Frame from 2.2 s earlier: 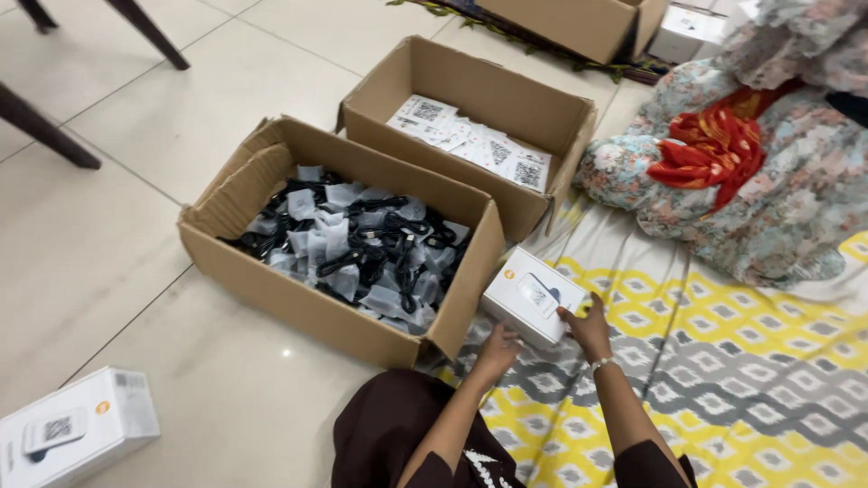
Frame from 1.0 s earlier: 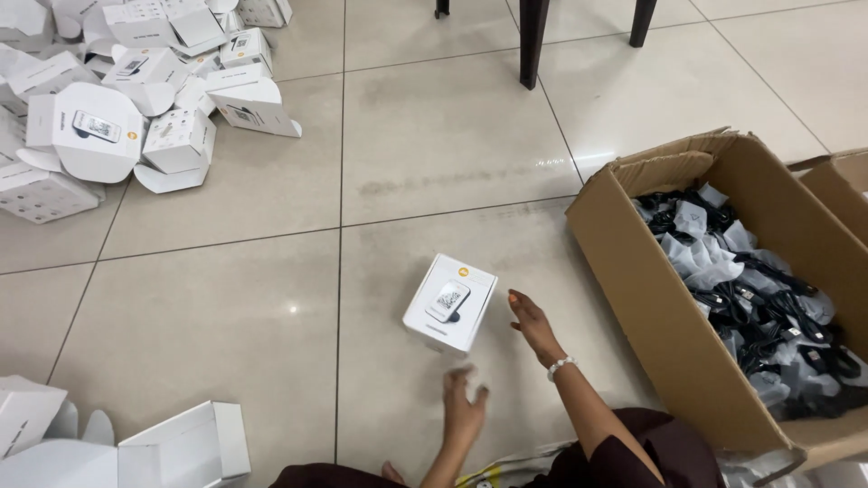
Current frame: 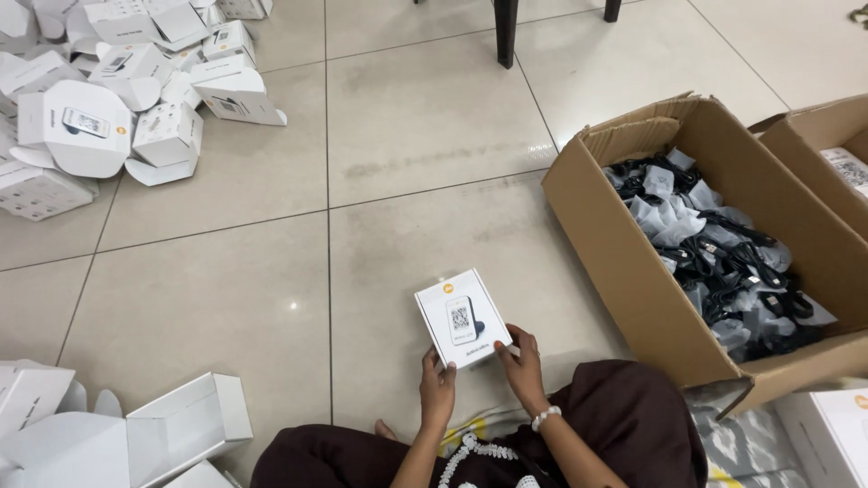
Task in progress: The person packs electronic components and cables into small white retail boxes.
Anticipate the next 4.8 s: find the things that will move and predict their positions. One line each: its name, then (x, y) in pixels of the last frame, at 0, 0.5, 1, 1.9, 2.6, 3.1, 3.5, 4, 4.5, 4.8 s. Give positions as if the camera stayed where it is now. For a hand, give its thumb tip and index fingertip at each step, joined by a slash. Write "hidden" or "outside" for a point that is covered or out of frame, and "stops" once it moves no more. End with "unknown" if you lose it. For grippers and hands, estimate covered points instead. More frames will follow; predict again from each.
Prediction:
white retail box: (462, 320) (479, 333) (478, 346) (479, 336) (480, 336) (480, 336) (490, 331) (491, 333) stops
white cardboard insert: hidden hidden hidden (482, 339) (485, 341) (391, 350) (385, 369) stops
left hand: (453, 363)/(437, 344) (457, 364)/(445, 360) (454, 365)/(444, 359) (460, 372)/(453, 366) (483, 367)/(483, 307) (399, 373)/(373, 323) (496, 382)/(492, 358) (491, 351)/(491, 347) (681, 343)/(710, 319) (664, 344)/(699, 317)
right hand: (496, 342)/(508, 325) (510, 351)/(530, 348) (546, 352)/(563, 331) (472, 245)/(452, 229) (513, 342)/(518, 320) (520, 346)/(519, 320) (518, 364)/(510, 352) (521, 353)/(516, 349) (739, 316)/(719, 302) (720, 321)/(713, 314)

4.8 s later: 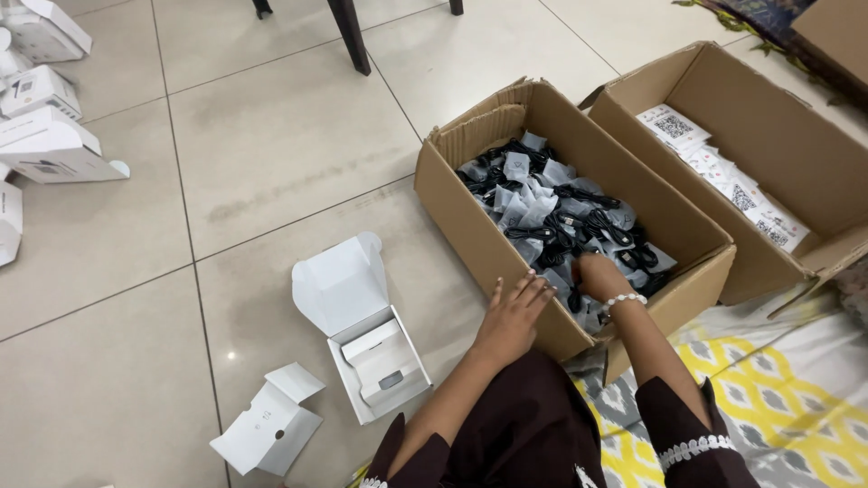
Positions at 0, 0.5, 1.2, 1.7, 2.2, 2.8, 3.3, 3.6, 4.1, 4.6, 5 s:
coiled black cable: hidden (586, 251) (381, 364) (382, 358) (393, 350) (382, 352) stops
adapter in translucent pouch: hidden hidden hidden hidden hidden hidden (553, 259) (508, 288) (364, 362) (385, 381) (417, 355)
left hand: (527, 320)/(550, 288) (540, 325)/(549, 284) (364, 374)/(367, 363) (369, 367)/(370, 364) (376, 365)/(378, 354) (523, 315)/(549, 287) (520, 316)/(544, 285) (499, 315)/(483, 275) (347, 363)/(349, 359) (386, 407)/(364, 366) (376, 386)/(353, 343)
right hand: (583, 280)/(577, 275) (571, 252)/(579, 240) (392, 350)/(388, 351) (394, 356)/(389, 353) (402, 362)/(399, 345) (554, 292)/(550, 266) (554, 277)/(552, 247) (520, 302)/(507, 263) (377, 379)/(368, 358) (389, 394)/(396, 363) (415, 378)/(416, 344)

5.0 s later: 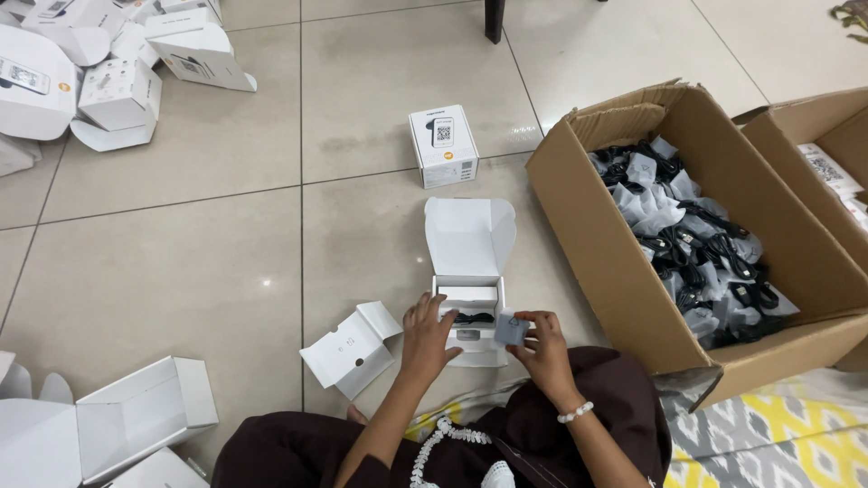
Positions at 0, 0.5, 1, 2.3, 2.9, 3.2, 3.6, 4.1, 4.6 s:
white retail box: (468, 314) (468, 314) (468, 314) (468, 314) (468, 314) (468, 314) (468, 314) (465, 333) (462, 344)
white cardboard insert: (351, 350) (351, 350) (351, 350) (416, 356) (462, 330) (460, 331) (465, 333) (463, 333) (460, 342)
adapter in translucent pouch: (511, 329) (466, 351) (461, 334) hidden hidden hidden hidden hidden hidden
left hand: (464, 347)/(457, 301) (443, 358)/(445, 355) (442, 344)/(443, 336) (400, 400)/(404, 322) (436, 359)/(427, 291) (432, 362)/(424, 294) (432, 359)/(434, 291) (436, 358)/(428, 280) (450, 307)/(386, 276)
right hand: (505, 350)/(513, 319) (481, 362)/(469, 333) (475, 344)/(462, 319) (449, 384)/(418, 309) (506, 344)/(493, 285) (503, 343)/(488, 283) (504, 352)/(492, 297) (493, 364)/(484, 288) (492, 295)/(533, 268)

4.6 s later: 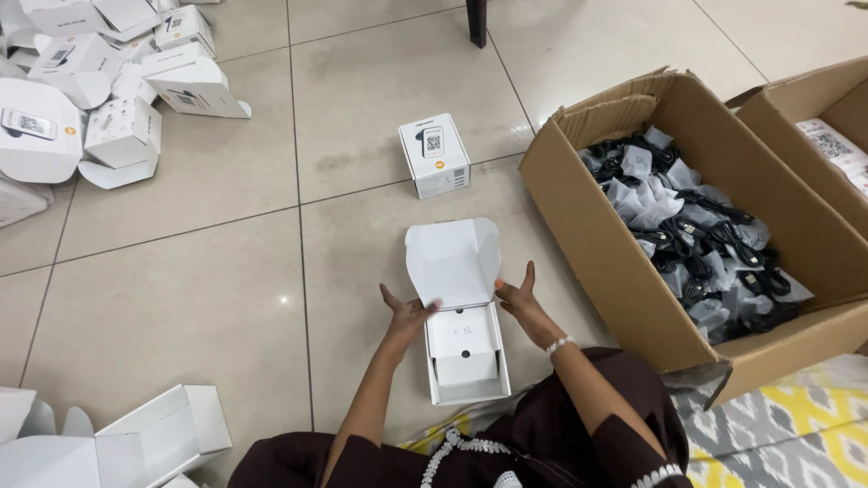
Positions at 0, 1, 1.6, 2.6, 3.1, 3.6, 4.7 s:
white retail box: (464, 343) (475, 340) (476, 357) (460, 336) (460, 345) (459, 344) (857, 400)
left hand: (449, 308)/(385, 281) (449, 374)/(398, 314) (467, 407)/(440, 340) (441, 393)/(423, 345) (422, 338)/(421, 331) (437, 349)/(410, 325) (815, 429)/(792, 382)
right hand: (490, 292)/(532, 262) (514, 358)/(522, 300) (508, 399)/(506, 324) (510, 385)/(490, 329) (501, 325)/(492, 299) (495, 348)/(503, 301) outside

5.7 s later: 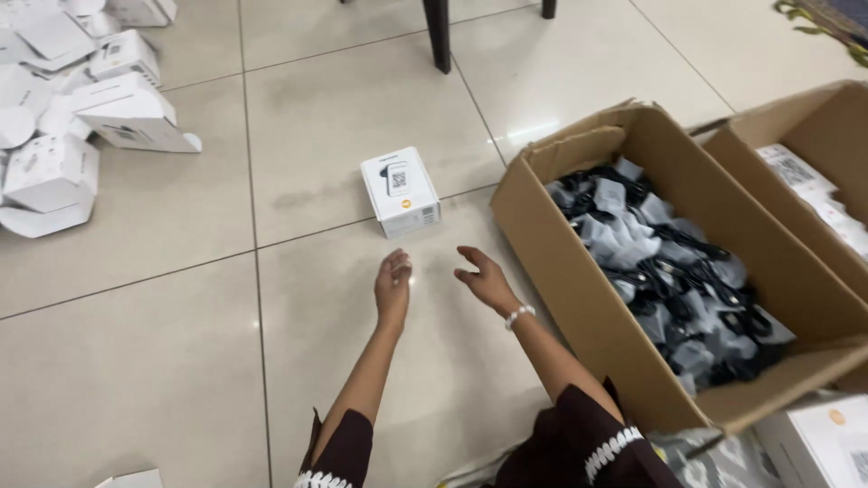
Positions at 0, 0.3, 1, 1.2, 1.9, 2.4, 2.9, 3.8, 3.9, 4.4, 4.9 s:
white retail box: (400, 191) (386, 186) (399, 397) (391, 427) (415, 379) (439, 396) (427, 388) (443, 386) (439, 389) (442, 379) (437, 386)
white cardboard insert: hidden hidden hidden hidden hidden hidden (432, 374) (446, 362) (407, 345) (329, 414) (329, 414)
left hand: (407, 265)/(402, 251) (368, 213)/(350, 212) (478, 439)/(458, 412) (388, 439)/(325, 428) (402, 410)/(386, 400) (411, 418)/(399, 403) (409, 416)/(401, 402) (438, 409)/(426, 337) (404, 395)/(373, 327) (395, 397)/(370, 361) (451, 421)/(442, 397)
right hand: (458, 269)/(461, 248) (417, 203)/(433, 190) (437, 321)/(445, 293) (436, 390)/(446, 363) (445, 395)/(469, 377) (482, 412)/(525, 382) (435, 344)/(486, 290) (490, 366)/(496, 343) (472, 375)/(485, 348) (477, 377)/(461, 355) (462, 392)/(459, 384)

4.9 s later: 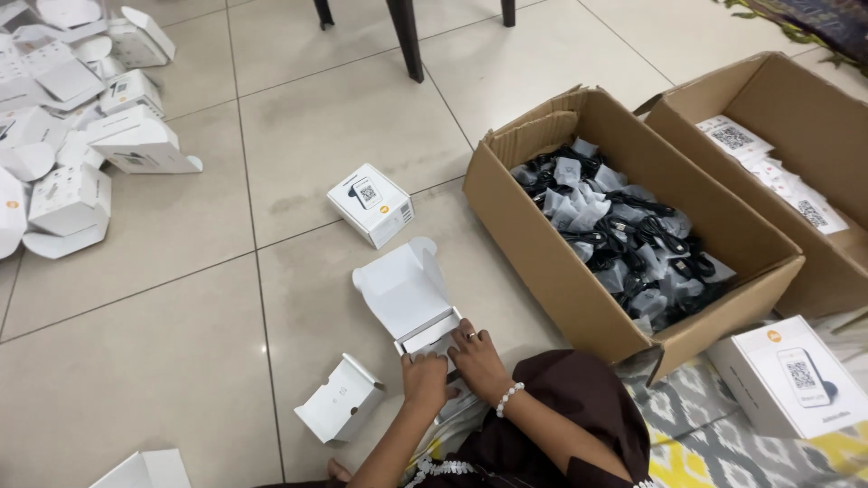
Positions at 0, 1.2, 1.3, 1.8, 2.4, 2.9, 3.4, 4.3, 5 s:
coiled black cable: hidden (580, 236) (516, 279) (447, 356) (435, 359) stops
adapter in translucent pouch: hidden hidden hidden hidden hidden (577, 247) (507, 303) (441, 370) (446, 363)
left hand: (454, 389)/(443, 367) (535, 297)/(518, 261) (506, 299)/(483, 255) (436, 365)/(438, 367) (578, 295)/(588, 268) (573, 300)/(591, 270) (511, 316)/(506, 305) (451, 384)/(452, 364) (452, 365)/(456, 365)
right hand: (460, 360)/(458, 353) (592, 226)/(605, 210) (534, 268)/(539, 257) (453, 356)/(450, 353) (600, 249)/(596, 242) (577, 256)/(584, 240) (514, 317)/(523, 265) (436, 352)/(437, 339) (450, 384)/(443, 342)

